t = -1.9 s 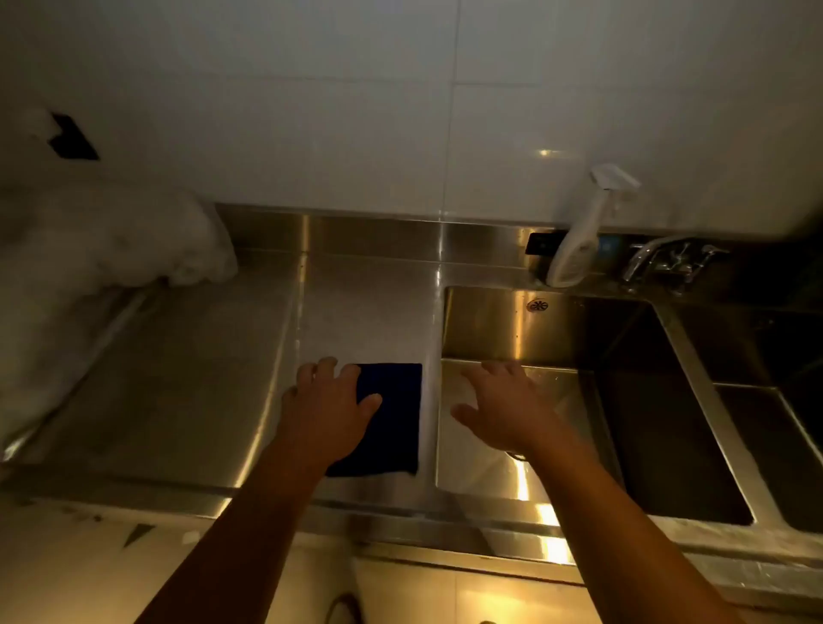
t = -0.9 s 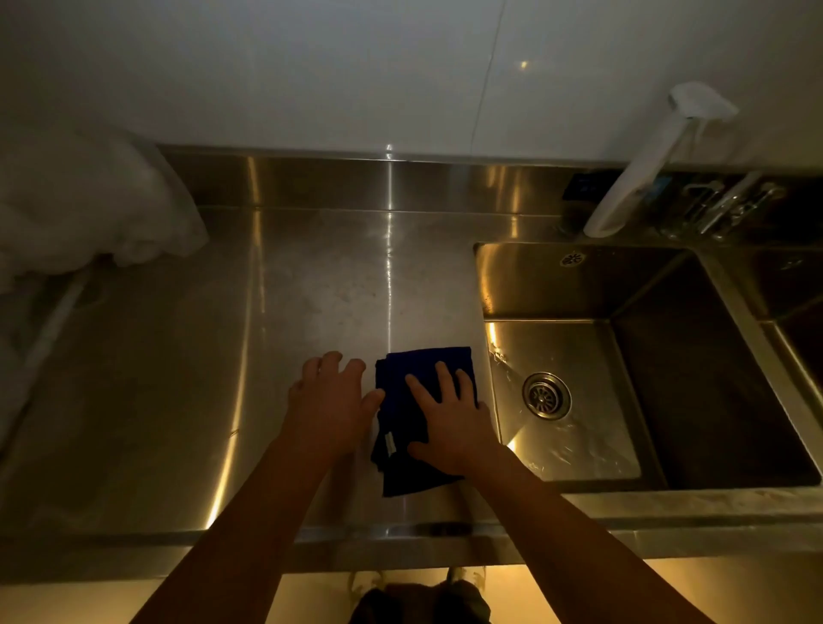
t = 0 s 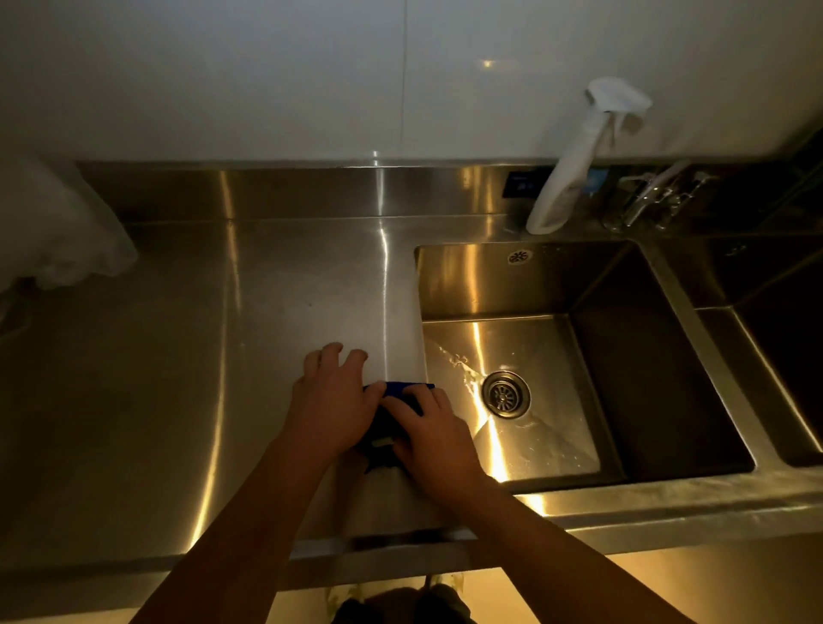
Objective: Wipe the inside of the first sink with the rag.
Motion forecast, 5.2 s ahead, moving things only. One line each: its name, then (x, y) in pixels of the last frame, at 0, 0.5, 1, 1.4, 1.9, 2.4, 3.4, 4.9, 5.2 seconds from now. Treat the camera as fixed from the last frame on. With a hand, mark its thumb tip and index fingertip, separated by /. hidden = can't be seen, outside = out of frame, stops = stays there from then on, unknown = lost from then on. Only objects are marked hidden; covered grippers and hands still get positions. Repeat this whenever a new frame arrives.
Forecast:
dark blue rag: (396, 418) (514, 386) (560, 382) (547, 364) (551, 380) (557, 385) (538, 346) (564, 456) (562, 458)
left hand: (379, 376)/(362, 347) (489, 359)/(469, 319) (537, 338)/(517, 287) (538, 339)/(525, 287) (514, 382)/(497, 348) (487, 405)/(468, 370) (483, 404)/(463, 376) (583, 485)/(577, 445) (580, 478)/(577, 448)
right hand: (393, 434)/(383, 394) (528, 401)/(525, 366) (580, 384)/(570, 360) (564, 373)/(553, 348) (534, 382)/(533, 361) (537, 391)/(542, 362) (514, 349)/(521, 321) (546, 402)/(538, 362) (545, 405)/(537, 363)

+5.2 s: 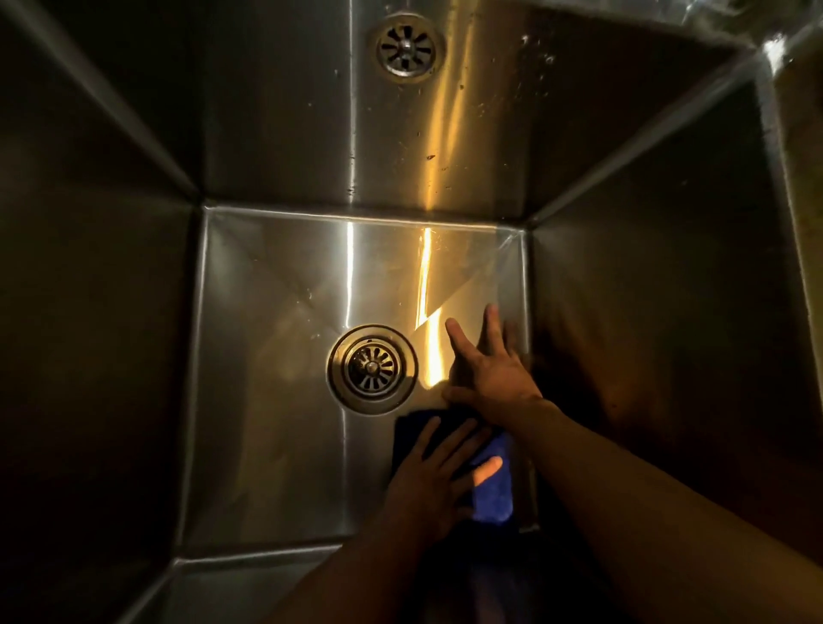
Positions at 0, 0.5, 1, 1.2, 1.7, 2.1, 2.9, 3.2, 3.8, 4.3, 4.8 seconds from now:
dark blue rag: (454, 473) (271, 476) (243, 476) (244, 475) (289, 291) (289, 268) (345, 274) (475, 284) (475, 396) (471, 475) (470, 469)
left hand: (466, 536)/(479, 472) (287, 502)/(323, 446) (270, 519)/(276, 445) (274, 513)/(276, 444) (332, 320)/(325, 255) (336, 283)/(322, 223) (252, 302)/(229, 257) (279, 316)/(264, 273) (289, 330)/(271, 281) (271, 340)/(249, 283) (285, 353)/(261, 298)
right hand: (446, 391)/(450, 316) (443, 393)/(449, 318) (445, 397)/(451, 318) (442, 396)/(449, 319) (446, 390)/(449, 315) (445, 392)/(453, 311) (305, 297)/(310, 235) (434, 295)/(457, 241) (432, 422)/(460, 358) (446, 517)/(435, 438) (451, 493)/(449, 439)

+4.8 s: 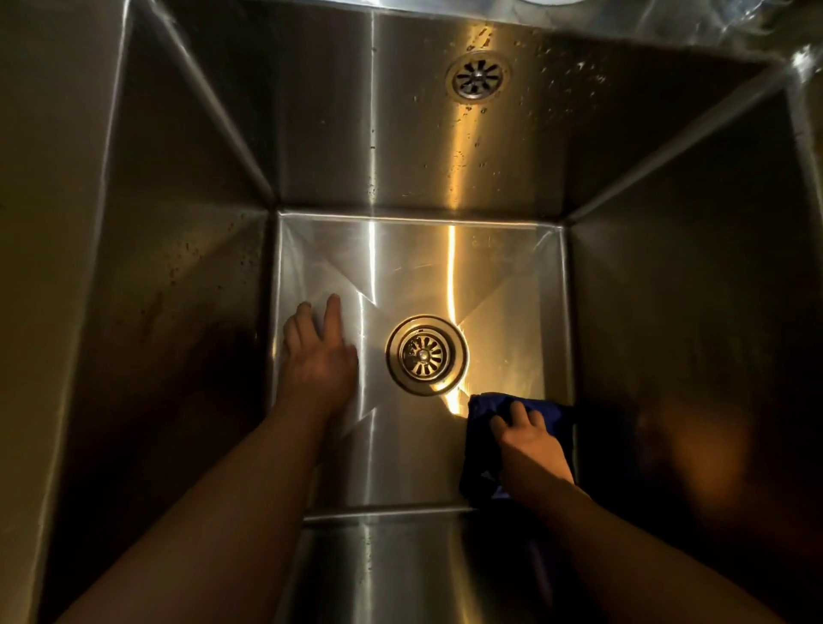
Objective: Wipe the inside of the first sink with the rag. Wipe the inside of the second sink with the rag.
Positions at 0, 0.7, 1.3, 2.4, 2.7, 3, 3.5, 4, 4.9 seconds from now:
dark blue rag: (514, 448) (442, 383) (431, 375) (428, 381) (440, 371) (442, 367) (472, 427) (732, 584) outside
left hand: (350, 342)/(329, 293) (368, 363)/(359, 322) (365, 371)/(356, 322) (367, 370)/(357, 322) (368, 368)/(358, 320) (367, 365)/(356, 318) (387, 363)/(366, 312) (544, 419)/(499, 340) outside
right hand: (498, 469)/(493, 421) (407, 373)/(405, 351) (432, 390)/(429, 362) (415, 364)/(411, 339) (422, 375)/(410, 355) (416, 378)/(407, 356) (479, 416)/(454, 368) (751, 523)/(755, 508) outside

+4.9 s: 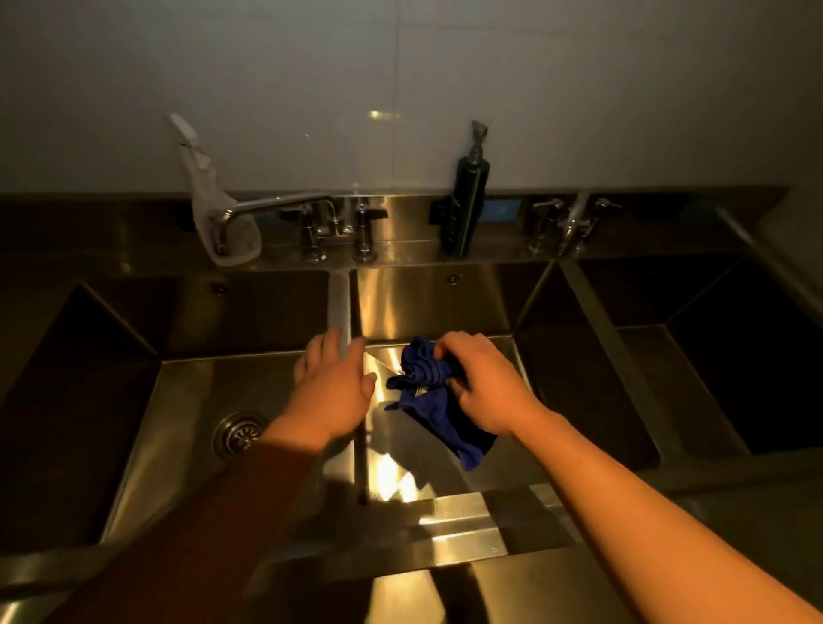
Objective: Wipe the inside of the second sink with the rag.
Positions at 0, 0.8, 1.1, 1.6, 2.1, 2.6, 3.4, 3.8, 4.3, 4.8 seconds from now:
dark blue rag: (437, 401) (505, 408) (485, 380) (490, 390) (511, 447) (486, 367) (514, 464) (508, 442) (490, 361) (497, 396)
left hand: (372, 368)/(363, 332) (444, 382)/(430, 350) (441, 395)/(426, 367) (449, 411)/(434, 382) (432, 418)/(417, 387) (426, 423)/(413, 388) (427, 424)/(414, 390) (426, 426)/(413, 391) (428, 423)/(410, 391) (427, 420)/(411, 398)
right hand: (454, 379)/(437, 359) (502, 401)/(488, 391) (488, 396)/(485, 372) (477, 400)/(482, 372) (494, 468)/(498, 420) (466, 376)/(475, 342) (505, 502)/(500, 438) (495, 463)/(496, 422) (470, 371)/(480, 337) (480, 410)/(487, 381)

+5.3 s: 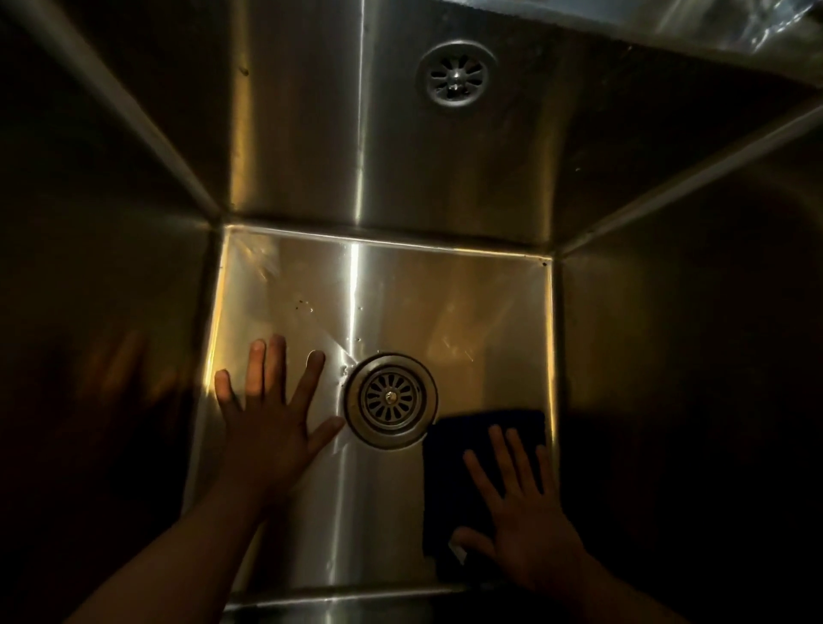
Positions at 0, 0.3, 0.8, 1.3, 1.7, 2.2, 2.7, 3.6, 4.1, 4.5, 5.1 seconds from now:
dark blue rag: (489, 489) (498, 324) (507, 311) (496, 308) (360, 301) (273, 304) (273, 372) (273, 511) (305, 311) (297, 444) (323, 522)
left hand: (338, 412)/(312, 359) (339, 412)/(313, 352) (508, 340)/(521, 276) (527, 353)/(542, 298) (396, 341)/(404, 280) (320, 323)/(309, 260) (326, 405)/(318, 339) (312, 565)/(331, 477) (343, 347)/(346, 269) (337, 498)/(339, 420) (356, 588)/(370, 502)
right hand: (453, 526)/(469, 444) (463, 338)/(495, 278) (516, 398)/(536, 357) (460, 478)/(482, 415) (456, 479)/(483, 414) (455, 486)/(485, 390) stops

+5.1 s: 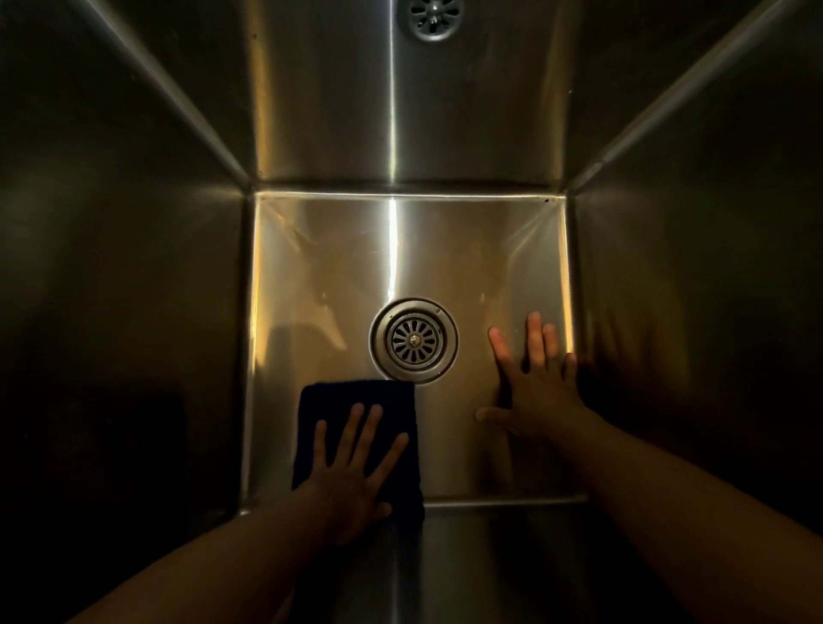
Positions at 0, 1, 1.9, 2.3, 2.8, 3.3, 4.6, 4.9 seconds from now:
dark blue rag: (359, 448) (458, 441) (505, 385) (507, 258) (517, 441) (514, 435) (398, 344) (425, 345)
left hand: (391, 502)/(398, 430) (351, 342)/(339, 296) (353, 343)/(339, 296) (353, 344)/(338, 297) (352, 343)/(338, 296) (360, 340)/(340, 303) (345, 345)/(327, 305) (349, 354)/(339, 303)
right hand: (474, 416)/(496, 326) (418, 479)/(432, 404) (453, 387)/(487, 333) (458, 262)/(483, 207) (484, 503)/(498, 393) (489, 474)/(475, 406) (374, 369)/(382, 315) (405, 371)/(391, 336)

